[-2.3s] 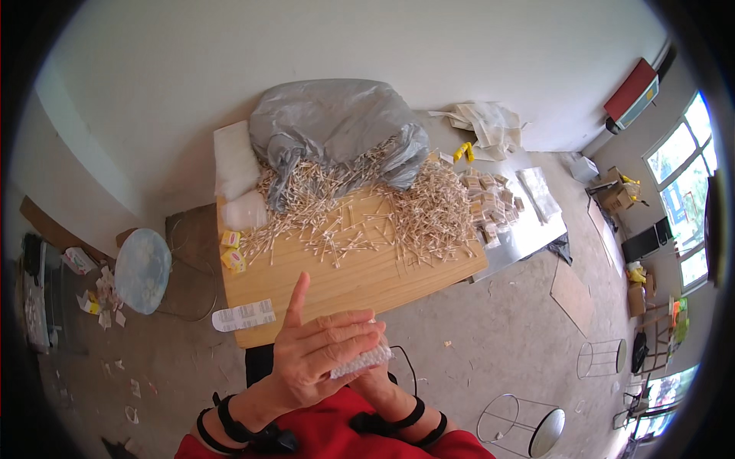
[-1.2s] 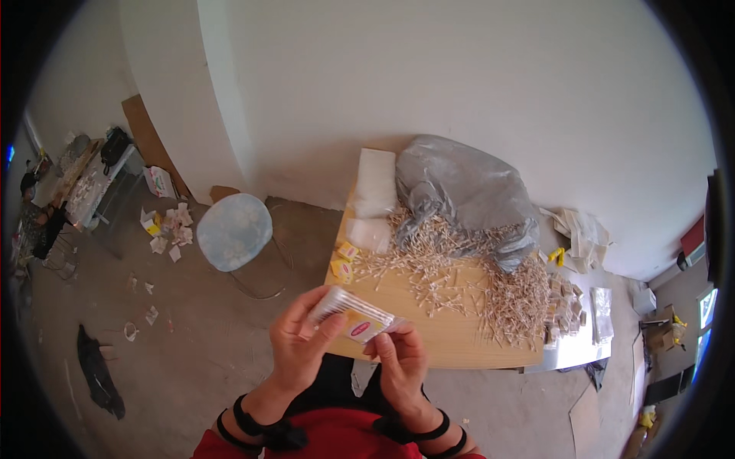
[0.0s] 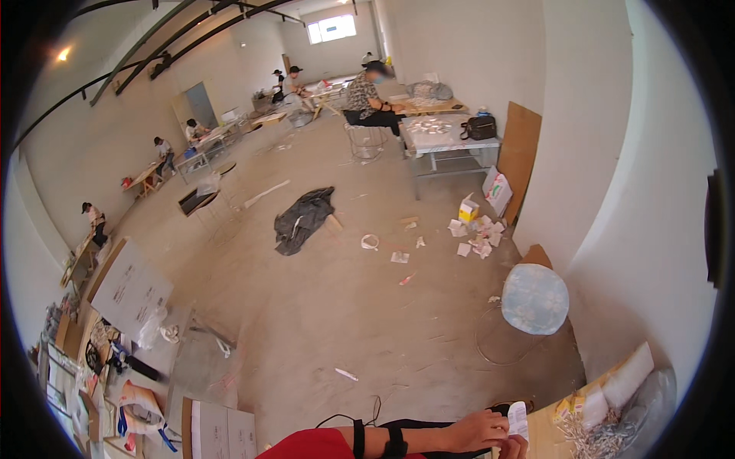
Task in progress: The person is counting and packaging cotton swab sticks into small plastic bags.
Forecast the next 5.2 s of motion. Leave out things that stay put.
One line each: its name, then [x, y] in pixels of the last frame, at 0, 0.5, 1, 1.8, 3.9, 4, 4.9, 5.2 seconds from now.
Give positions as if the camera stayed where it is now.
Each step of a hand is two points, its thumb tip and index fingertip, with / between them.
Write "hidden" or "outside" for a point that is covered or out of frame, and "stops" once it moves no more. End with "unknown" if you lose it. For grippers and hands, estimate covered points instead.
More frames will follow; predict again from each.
left hand: [498, 447]/[499, 440] outside/[511, 457] outside [496, 458]/[504, 458] [516, 455]/[524, 452] [521, 456]/[527, 453] outside outside
right hand: [504, 447]/[508, 439] outside outside outside outside outside outside outside

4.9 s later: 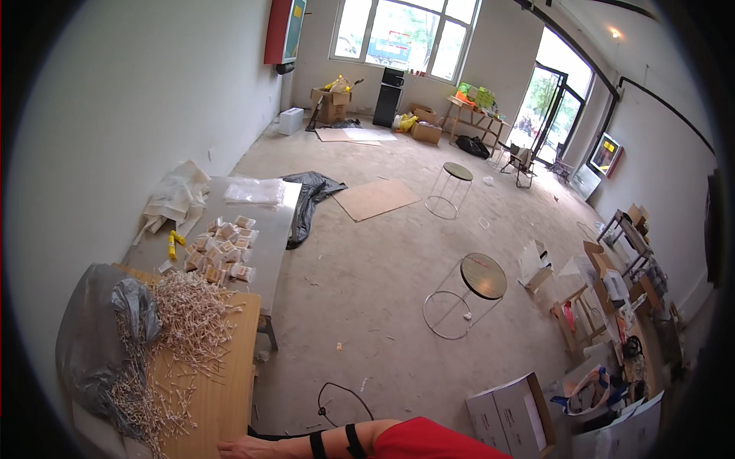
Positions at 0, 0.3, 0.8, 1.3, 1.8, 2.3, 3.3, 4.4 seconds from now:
left hand: outside/[227, 458] outside outside outside outside outside outside outside
right hand: outside outside [212, 458]/[210, 458] outside outside outside outside outside

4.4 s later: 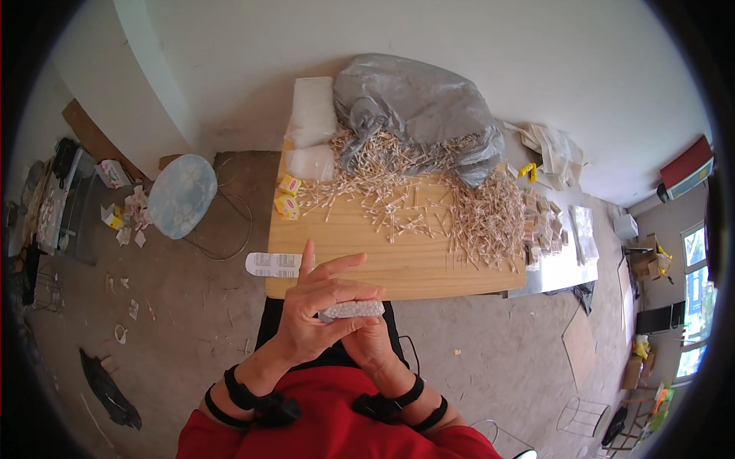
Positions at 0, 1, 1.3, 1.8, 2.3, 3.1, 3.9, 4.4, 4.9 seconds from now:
clear packet of cotton swabs with yellow label: [354, 309] [359, 307] [349, 310] [349, 313] [344, 282] hidden hidden hidden hidden
left hand: [376, 321]/[375, 301] [363, 331]/[368, 291] [366, 320]/[368, 297] [365, 316]/[368, 305] [331, 286]/[327, 255] [330, 270]/[327, 267] [342, 273]/[341, 268] [335, 280]/[334, 274] [348, 276]/[349, 271]
right hand: [360, 300]/[344, 291] [362, 298]/[352, 282] [355, 301]/[345, 287] [355, 303]/[347, 293] [365, 291]/[365, 285] [346, 281]/[342, 272] [344, 276]/[349, 275] [347, 287]/[336, 274] [364, 286]/[360, 277]

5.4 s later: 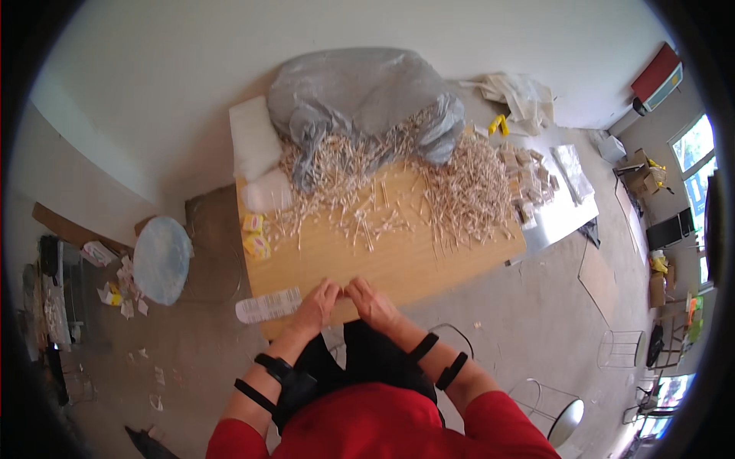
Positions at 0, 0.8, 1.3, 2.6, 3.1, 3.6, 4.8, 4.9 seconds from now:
clear packet of cotton swabs with yellow label: hidden [334, 267] [363, 346] [287, 319] [292, 329] [331, 300] hidden hidden
left hand: [334, 299]/[336, 293] [342, 301]/[305, 259] [369, 349]/[366, 324] [231, 318]/[243, 270] [239, 334]/[243, 277] [333, 301]/[330, 284] [343, 301]/[337, 297] [342, 300]/[336, 296]
right hand: [353, 306]/[349, 299] [365, 276]/[353, 273] [348, 307]/[331, 298] [314, 363]/[327, 344] [331, 361]/[341, 352] [352, 299]/[353, 280] [349, 300]/[349, 296] [349, 297]/[348, 294]

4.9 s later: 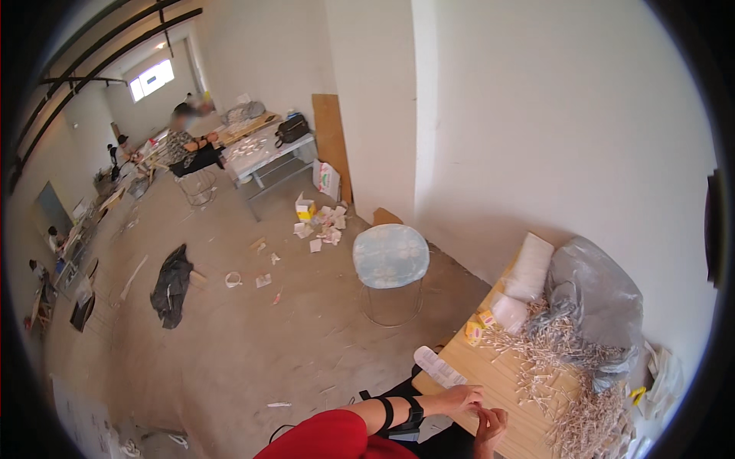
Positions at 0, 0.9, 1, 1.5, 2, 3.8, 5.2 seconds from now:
empty clear plastic bag with barcode: hidden hidden hidden hidden hidden [496, 301] [531, 443]
left hand: [476, 411]/[476, 405] [474, 413]/[475, 408] [474, 412]/[477, 410] [425, 391]/[425, 389] [478, 362]/[478, 358] [483, 290]/[487, 271] [515, 439]/[516, 438]
right hand: [479, 413]/[482, 411] [477, 414]/[479, 412] [478, 419]/[479, 413] [571, 452]/[564, 450] [568, 449]/[564, 447] outside/[452, 457] outside

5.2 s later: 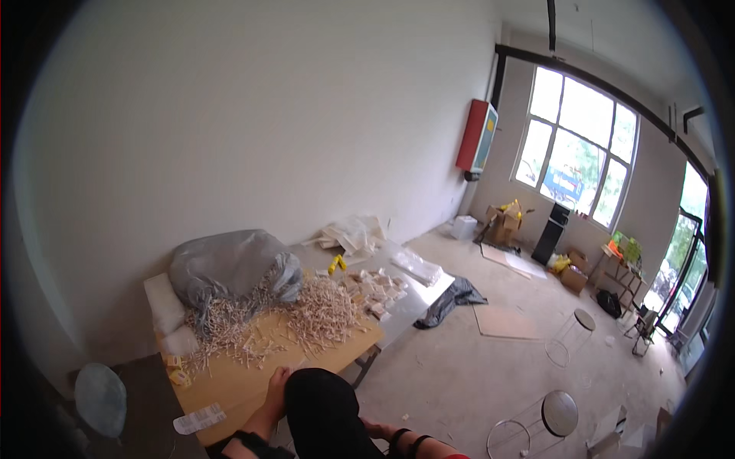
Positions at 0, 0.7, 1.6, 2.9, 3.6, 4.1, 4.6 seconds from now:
empty clear plastic bag with barcode: [292, 367] [273, 379] hidden hidden hidden hidden hidden
left hand: [281, 380]/[283, 379] [252, 382]/[270, 383] [249, 385]/[269, 387] [285, 362]/[286, 364] [280, 363]/[282, 365] stops
right hand: [361, 427]/[354, 423] [322, 433]/[312, 424] [312, 432]/[308, 424] unknown

